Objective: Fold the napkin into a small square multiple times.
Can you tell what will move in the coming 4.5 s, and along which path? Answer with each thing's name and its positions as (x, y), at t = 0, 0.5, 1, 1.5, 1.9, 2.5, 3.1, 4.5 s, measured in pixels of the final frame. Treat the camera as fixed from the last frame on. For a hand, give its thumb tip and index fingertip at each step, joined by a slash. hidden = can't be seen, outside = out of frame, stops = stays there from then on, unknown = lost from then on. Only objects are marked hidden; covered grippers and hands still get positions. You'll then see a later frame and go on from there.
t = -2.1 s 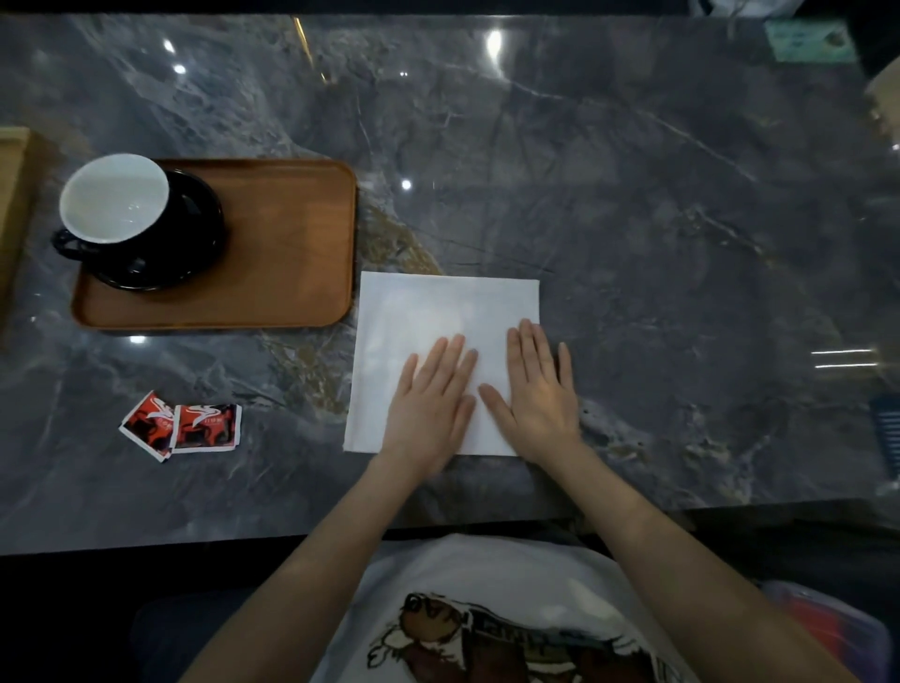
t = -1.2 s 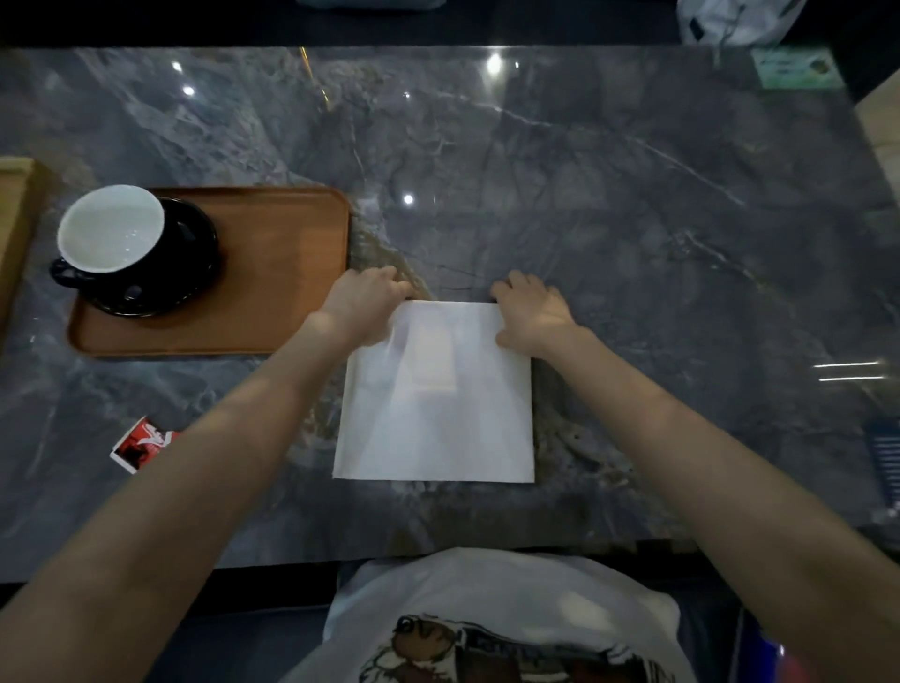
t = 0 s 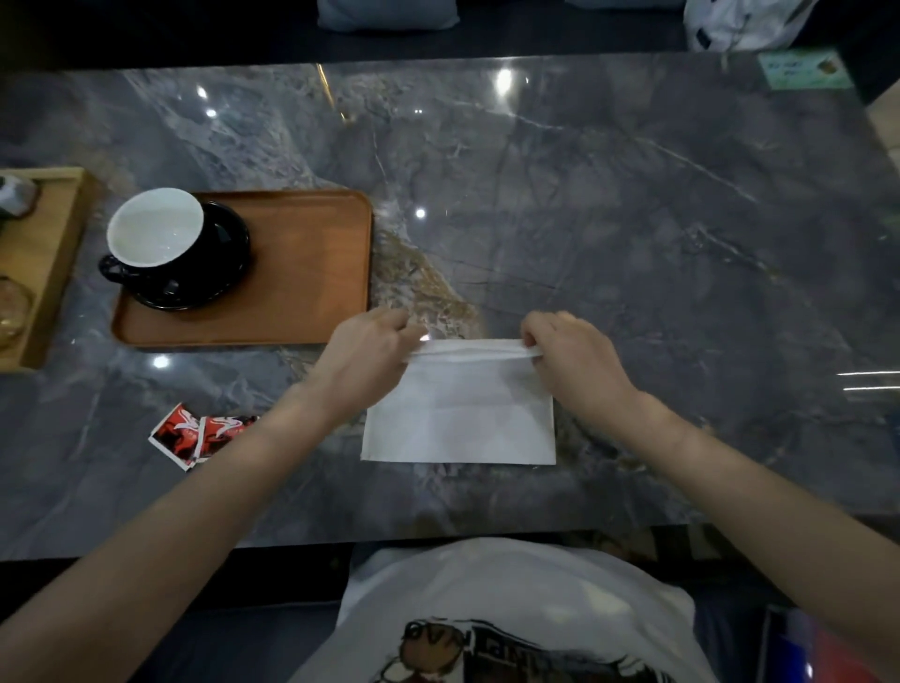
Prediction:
white paper napkin: (461, 397) (461, 416) (464, 418) (466, 419) (465, 419) (464, 419) (473, 371) (427, 362)
left hand: (382, 356)/(404, 345) (386, 443)/(419, 398) (393, 453)/(408, 412) (476, 425)/(469, 378) (447, 416)/(422, 378) (460, 432)/(442, 388) (465, 383)/(452, 337) (502, 407)/(462, 369)
right hand: (548, 353)/(533, 340) (551, 439)/(523, 407) (558, 447)/(536, 413) (468, 396)/(470, 361) (488, 400)/(509, 356) (501, 433)/(537, 383) (523, 355)/(546, 315) (437, 299)/(438, 326)

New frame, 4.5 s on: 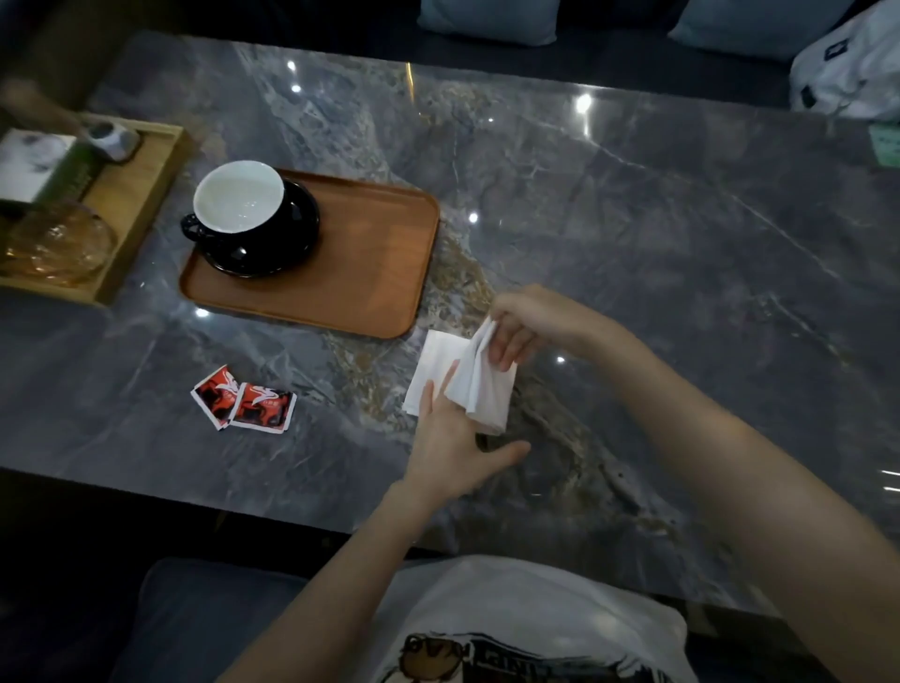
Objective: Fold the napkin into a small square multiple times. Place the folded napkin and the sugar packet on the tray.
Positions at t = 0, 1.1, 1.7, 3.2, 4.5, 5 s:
white paper napkin: (467, 377) (452, 381) (458, 380) (458, 377) (368, 231) (385, 227)
left hand: (533, 440)/(498, 390) (413, 382)/(410, 419) (422, 391)/(431, 358) (448, 400)/(431, 339) (338, 207)/(337, 224) (352, 199)/(344, 207)
right hand: (490, 318)/(485, 345) (431, 329)/(444, 337) (448, 329)/(450, 301) (480, 382)/(505, 363) (399, 210)/(408, 218) (415, 206)/(425, 219)

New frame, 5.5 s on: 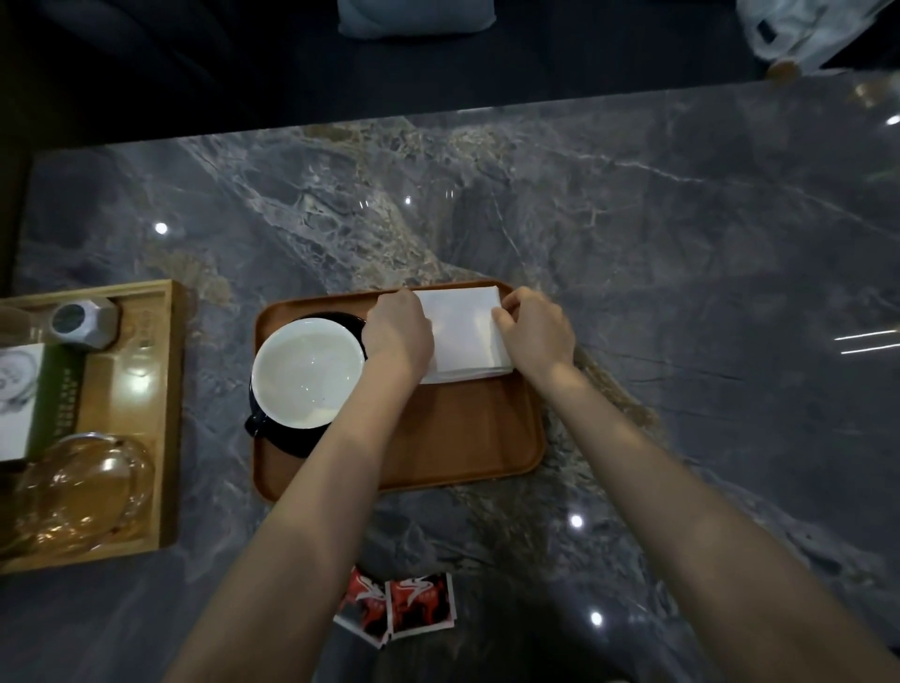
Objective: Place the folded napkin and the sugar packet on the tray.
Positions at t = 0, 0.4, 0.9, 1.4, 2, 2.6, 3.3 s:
red and black sugar packet: (363, 607) (363, 607) (363, 607) (365, 612) (404, 545) (477, 447) (489, 447)
red and black sugar packet: (420, 604) (420, 604) (420, 604) (421, 601) (489, 468) (497, 451) (498, 452)
left hand: (416, 317)/(403, 316) (419, 359)/(421, 346) (371, 582)/(363, 520) (367, 617)/(348, 583) (403, 536)/(401, 522) (472, 434)/(472, 420) (489, 434)/(491, 410)
right hand: (499, 303)/(507, 303) (472, 373)/(465, 364) (421, 601)/(418, 537) (433, 612)/(419, 572) (501, 461)/(493, 445) (506, 434)/(498, 416) (508, 449)/(497, 419)

